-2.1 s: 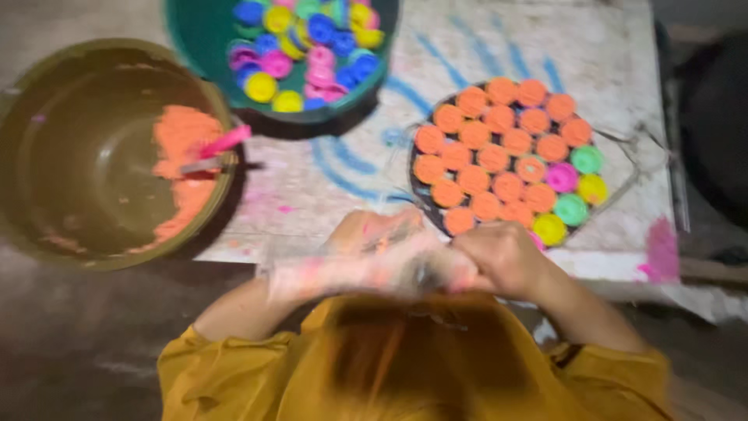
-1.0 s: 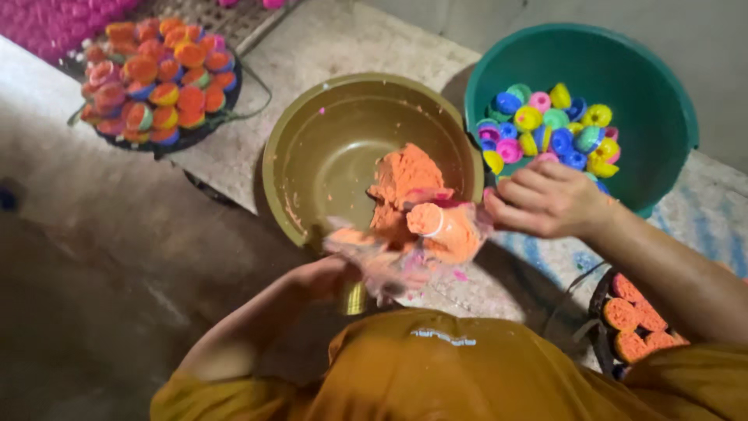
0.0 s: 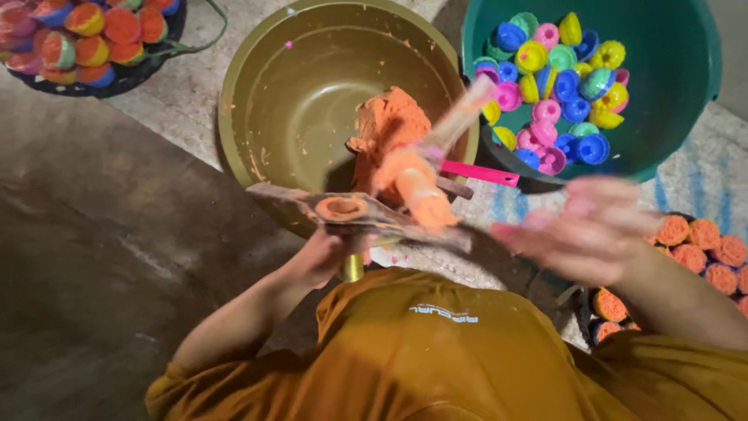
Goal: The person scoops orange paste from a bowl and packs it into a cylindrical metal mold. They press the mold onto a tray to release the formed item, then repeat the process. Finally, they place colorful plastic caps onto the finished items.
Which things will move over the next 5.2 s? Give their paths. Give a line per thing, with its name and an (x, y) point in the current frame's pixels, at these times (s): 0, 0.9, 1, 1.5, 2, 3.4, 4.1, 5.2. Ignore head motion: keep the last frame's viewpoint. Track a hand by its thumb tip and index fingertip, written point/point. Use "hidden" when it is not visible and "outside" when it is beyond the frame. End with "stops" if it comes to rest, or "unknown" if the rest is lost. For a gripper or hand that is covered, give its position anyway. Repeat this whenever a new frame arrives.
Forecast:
wooden-handled dough press with brass cylinder: (380, 205) (275, 164) (275, 167) (256, 175) (280, 183) (284, 174) (311, 149) (282, 99)
flat metal spatula: (450, 187) (429, 181) (431, 183) (422, 169) (459, 124) (353, 195) (371, 145) (345, 143)
pink plastic spatula: (465, 171) (465, 171) (465, 171) (465, 171) (458, 107) (429, 100) stops
left hand: (368, 238)/(373, 230) (298, 194)/(303, 188) (301, 195)/(305, 193) (285, 192)/(276, 179) (313, 198)/(297, 184) (310, 188)/(301, 179) (327, 176)/(301, 118) (321, 120)/(273, 69)
right hand: (500, 229)/(507, 235) (479, 190)/(474, 184) (480, 192)/(477, 180) (448, 185)/(445, 166) (424, 152)/(421, 149) (371, 205)/(371, 200) (384, 163)/(377, 152) (372, 170)/(363, 145)

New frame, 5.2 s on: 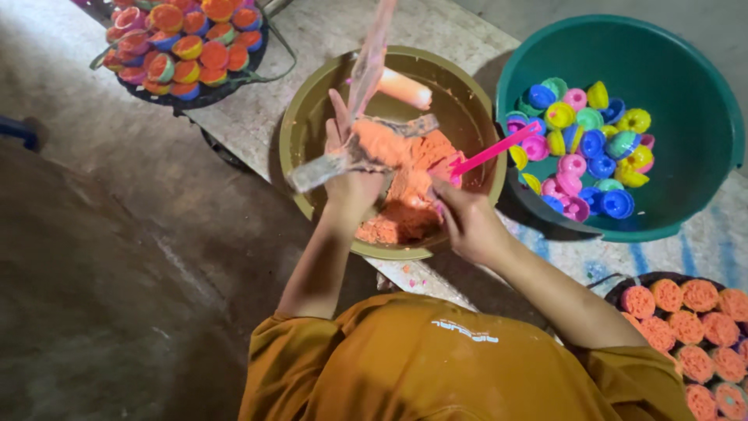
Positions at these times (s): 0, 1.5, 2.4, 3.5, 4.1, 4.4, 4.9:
wooden-handled dough press with brass cylinder: (365, 134) (380, 172) (360, 125) (574, 287) outside outside outside
flat metal spatula: (418, 178) (484, 211) (423, 153) (465, 191) stops
left hand: (395, 155)/(362, 109) (390, 180)/(389, 143) (380, 129)/(324, 82) (528, 318)/(539, 297) outside outside outside
right hand: (439, 204)/(432, 180) (437, 205)/(439, 196) (441, 173)/(433, 157) outside/(700, 205) outside outside outside

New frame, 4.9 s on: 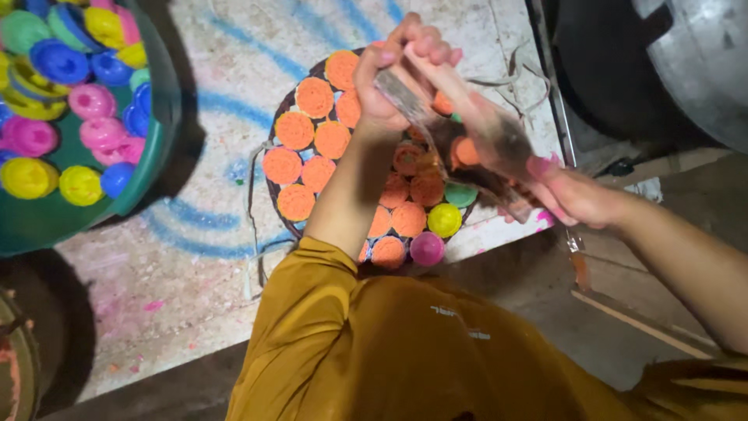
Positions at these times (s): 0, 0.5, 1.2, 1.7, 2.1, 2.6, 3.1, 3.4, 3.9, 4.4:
wooden-handled dough press with brass cylinder: (467, 140) (453, 135) (471, 132) (495, 119) (481, 174) (476, 168) (476, 170) (475, 160) (484, 163) (492, 175)
left hand: (388, 53)/(405, 45) (385, 45)/(401, 47) (407, 33)/(436, 32) (419, 138)/(425, 104) (402, 66)/(470, 45) (423, 83)/(436, 93) (429, 80)/(438, 94) (432, 69)/(442, 83) (441, 74)/(452, 83) (439, 143)/(447, 149)
right hand: (531, 161)/(512, 193) (499, 170)/(470, 188) (520, 163)/(493, 188) (533, 158)/(496, 169) (529, 191)/(493, 219) (515, 196)/(490, 210) (512, 199)/(503, 226) (510, 188)/(492, 207) (514, 190)/(513, 218) (524, 214)/(503, 230)

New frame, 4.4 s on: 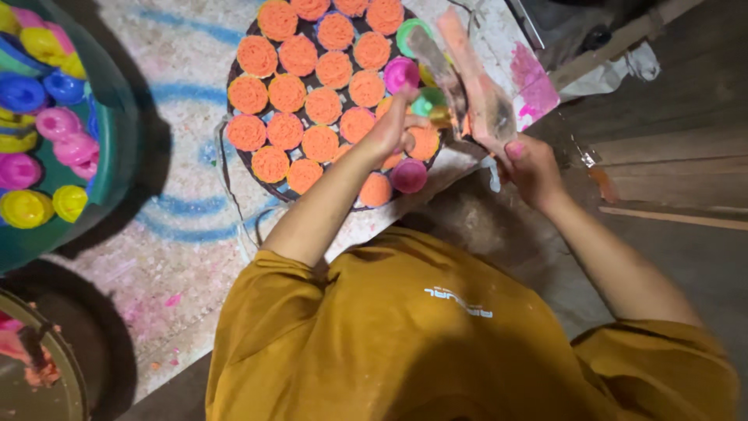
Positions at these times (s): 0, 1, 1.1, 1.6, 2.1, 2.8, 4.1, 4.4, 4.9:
wooden-handled dough press with brass cylinder: (473, 108) (516, 108) (502, 109) (440, 111) (429, 107) (437, 107) outside outside outside
left hand: (406, 91)/(420, 93) (411, 160)/(412, 160) (414, 152)/(416, 143) (349, 50)/(367, 70) (338, 52)/(353, 72) (358, 82)/(378, 66) outside outside outside
right hand: (517, 142)/(502, 163) (544, 158)/(516, 178) (547, 152)/(516, 181) (485, 116)/(495, 150) (468, 112)/(483, 132) (484, 116)/(489, 134) outside/(309, 397) outside outside

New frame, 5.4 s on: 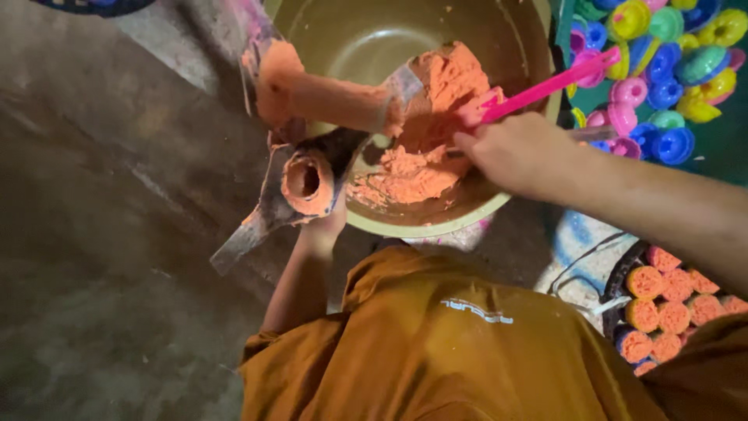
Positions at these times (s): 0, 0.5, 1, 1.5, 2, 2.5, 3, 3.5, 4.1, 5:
wooden-handled dough press with brass cylinder: (304, 158) (308, 164) (318, 163) (320, 132) (403, 129) (373, 92) (377, 81) (390, 115) (389, 131) (351, 88)
flat metal spatula: (532, 143) (492, 211) (501, 194) (483, 170) (510, 149) (412, 95) (419, 125) (522, 143) (514, 162) (388, 90)
left hand: (337, 170)/(328, 154) (340, 168)/(331, 152) (345, 167)/(336, 152) (345, 145)/(332, 130) (418, 152)/(413, 96) (377, 98)/(358, 53) (403, 107)/(369, 34) (416, 136)/(405, 75) (402, 153)/(411, 105) (375, 101)/(358, 66)
right hand: (488, 158)/(484, 150) (505, 225)/(474, 195) (468, 216)/(428, 190) (532, 178)/(500, 174) (476, 169)/(472, 152) (457, 150)/(449, 115) (450, 165)/(448, 138) (458, 151)/(459, 137) (440, 174)/(440, 161) (432, 140)/(416, 95)

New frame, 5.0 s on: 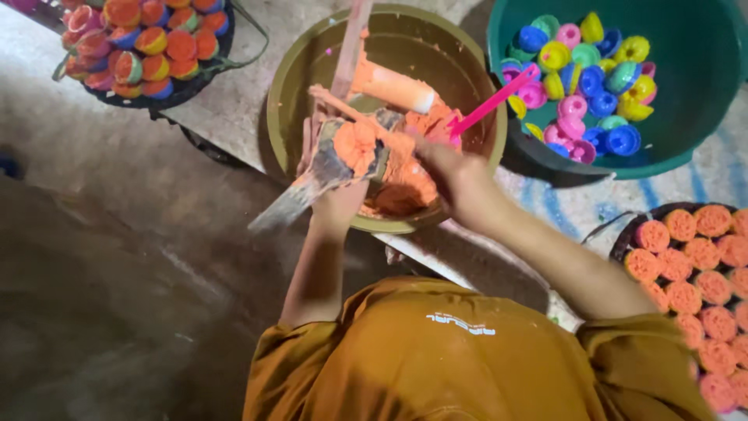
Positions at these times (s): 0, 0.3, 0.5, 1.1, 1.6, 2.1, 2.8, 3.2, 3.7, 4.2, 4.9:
wooden-handled dough press with brass cylinder: (348, 134) (337, 119) (346, 112) (305, 111) (633, 314) outside outside outside outside outside outside
flat metal spatula: (380, 131) (417, 149) (402, 151) (440, 141) (479, 186) (479, 186) hidden hidden hidden hidden hidden
left hand: (370, 143)/(352, 116) (362, 127)/(321, 77) (363, 117)/(329, 72) (340, 141)/(331, 118) (563, 322)/(577, 295) outside outside outside outside outside outside
right hand: (421, 168)/(403, 133) (446, 177)/(439, 170) (430, 178)/(421, 164) (459, 171)/(455, 143) outside outside outside outside outside outside outside

